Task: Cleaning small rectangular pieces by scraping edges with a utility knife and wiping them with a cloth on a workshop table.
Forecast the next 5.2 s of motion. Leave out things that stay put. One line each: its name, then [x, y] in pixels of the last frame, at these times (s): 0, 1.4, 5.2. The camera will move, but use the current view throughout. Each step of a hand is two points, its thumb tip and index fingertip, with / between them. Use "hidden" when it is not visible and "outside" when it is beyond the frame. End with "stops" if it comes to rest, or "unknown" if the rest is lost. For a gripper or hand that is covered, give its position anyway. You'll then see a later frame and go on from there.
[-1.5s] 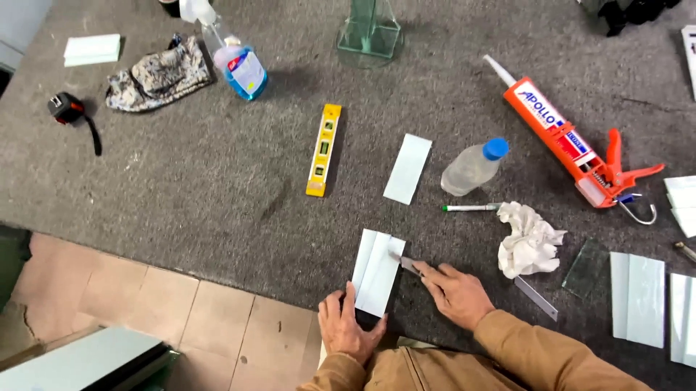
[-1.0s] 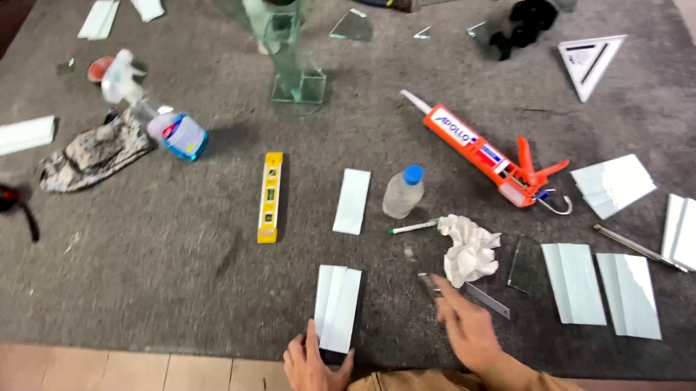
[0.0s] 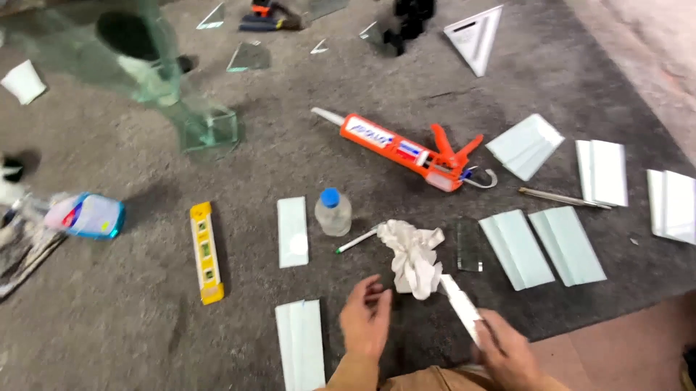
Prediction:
layered pale glass piece: [300, 345] [286, 328] [306, 312]
utility knife: [465, 312] [310, 327] hidden
left hand: [382, 295]/[376, 281] [280, 307]/[267, 288] [276, 275]/[272, 295]
right hand: [477, 323]/[476, 321] [331, 368]/[318, 324] [341, 347]/[341, 342]

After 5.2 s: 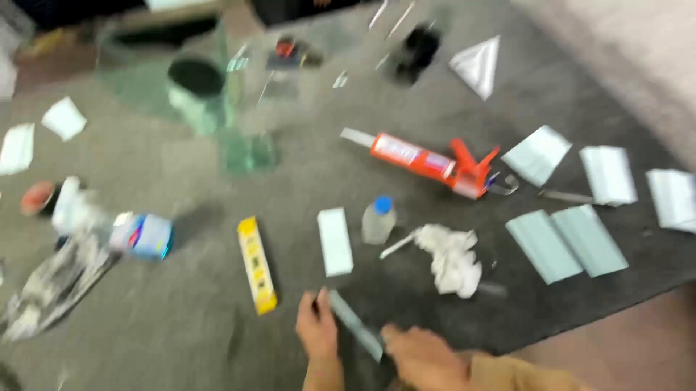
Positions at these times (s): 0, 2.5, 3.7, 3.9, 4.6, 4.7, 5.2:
layered pale glass piece: [356, 325] [370, 341] [366, 341] [372, 344] [342, 332] [346, 337] [333, 345]
utility knife: hidden hidden [396, 370] [409, 380] [444, 333] [436, 340] [392, 337]
left hand: [322, 292]/[319, 311] [345, 299]/[349, 318] [334, 310]/[340, 313] [337, 306]/[342, 311] [320, 345]/[333, 328] [318, 352]/[333, 332] [306, 360]/[319, 342]
right hand: [395, 355]/[394, 350] [380, 360]/[392, 344] outside/[407, 367] outside/[419, 377] [458, 353]/[447, 333] [452, 359]/[440, 335] [417, 346]/[399, 331]

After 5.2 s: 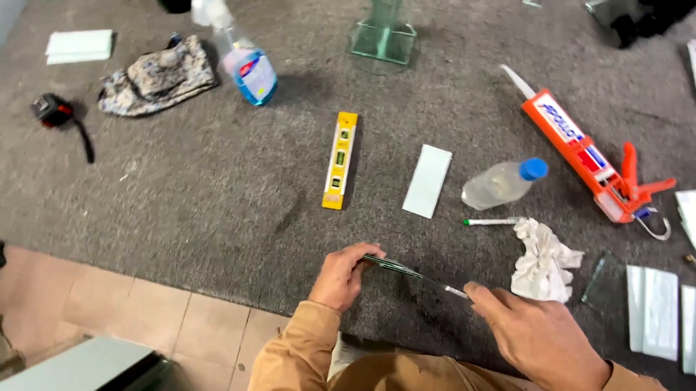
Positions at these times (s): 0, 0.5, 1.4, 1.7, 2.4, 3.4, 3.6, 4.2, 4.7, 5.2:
layered pale glass piece: [393, 266] [395, 266] [399, 254] [401, 252] [405, 250] [411, 251] [410, 250] [413, 256] [402, 243] [398, 271]
utility knife: [459, 293] [453, 283] [442, 274] [445, 272] [433, 257] [437, 255] [433, 253] [438, 263] [450, 268] [451, 285]
left hand: [360, 264]/[382, 257] [372, 267]/[375, 237] [420, 273]/[375, 221] [422, 272]/[380, 222] [423, 267]/[385, 225] [426, 276]/[387, 229] [426, 275]/[388, 227] [423, 281]/[394, 233] [416, 267]/[382, 218] [387, 250]/[380, 239]
right hand: [483, 316]/[471, 292] [470, 306]/[464, 285] [459, 297]/[452, 273] [462, 298]/[454, 271] [467, 290]/[452, 265] [474, 287]/[461, 261] [452, 276]/[460, 269] [452, 288]/[465, 281] [455, 291]/[469, 286] [462, 311]/[471, 307]

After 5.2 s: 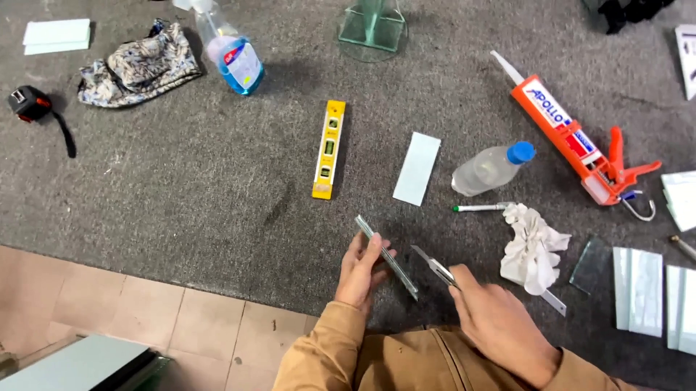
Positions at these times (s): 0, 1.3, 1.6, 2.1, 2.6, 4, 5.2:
layered pale glass piece: [387, 257] [386, 254] [385, 246] [392, 258] [400, 284] [372, 259] [410, 225]
utility knife: [439, 269] [392, 260] [387, 251] [395, 267] hidden [460, 305] [478, 302]
left hand: [376, 236]/[370, 226] [378, 239]/[374, 241] [379, 230]/[368, 247] [391, 240]/[382, 259] [390, 247]/[381, 262] [345, 250]/[347, 248] [371, 208]/[356, 212]
right hand: [451, 294]/[459, 290] [410, 282]/[405, 270] [408, 286]/[403, 273] [411, 301]/[411, 284] [436, 339]/[426, 327] [463, 321]/[470, 306] [431, 259]/[423, 253]

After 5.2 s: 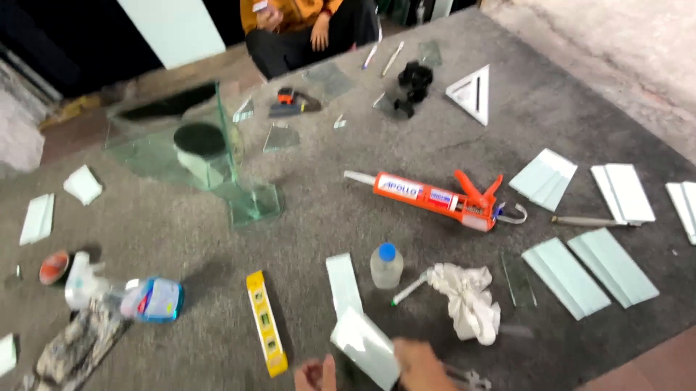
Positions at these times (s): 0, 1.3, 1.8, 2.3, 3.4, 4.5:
layered pale glass piece: [367, 346] outside outside outside stops
utility knife: [468, 377] [425, 373] [426, 367] [507, 381] [675, 321] outside
layered pale glass piece: [565, 277] [565, 277] [565, 277] [565, 277] [574, 269] outside
left hand: [327, 353]/[317, 365] outside/[312, 371] unknown
right hand: [406, 362]/[397, 360] [421, 379]/[426, 385] [440, 386]/[445, 373] outside outside/[693, 346] outside

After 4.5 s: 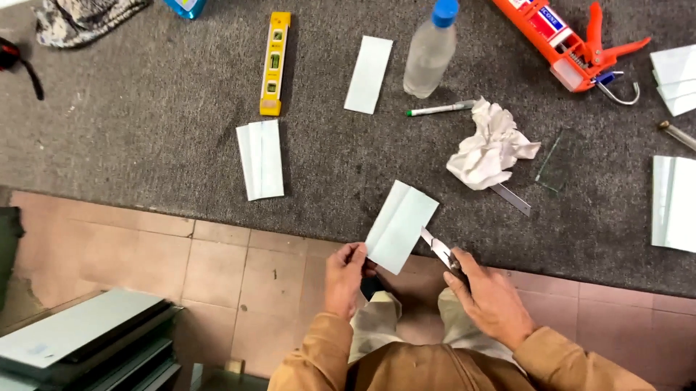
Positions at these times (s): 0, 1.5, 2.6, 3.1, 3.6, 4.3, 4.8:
utility knife: [444, 253] [426, 252] [386, 283] [399, 297] [403, 319] [384, 329] [377, 383]
layered pale glass piece: [400, 226] [399, 226] [361, 255] [358, 329] [364, 366] [340, 360] [325, 347]
left hand: [364, 248]/[371, 249] [366, 244]/[371, 253] [323, 267]/[345, 266] [328, 347]/[349, 334] [337, 390]/[354, 371] [316, 372]/[334, 357] [309, 364]/[328, 343]
right hand: [447, 278]/[454, 249] [428, 264]/[443, 267] [393, 295]/[409, 291] [406, 306]/[427, 302] [407, 327]/[425, 333] [389, 339]/[408, 345] outside/[407, 385]

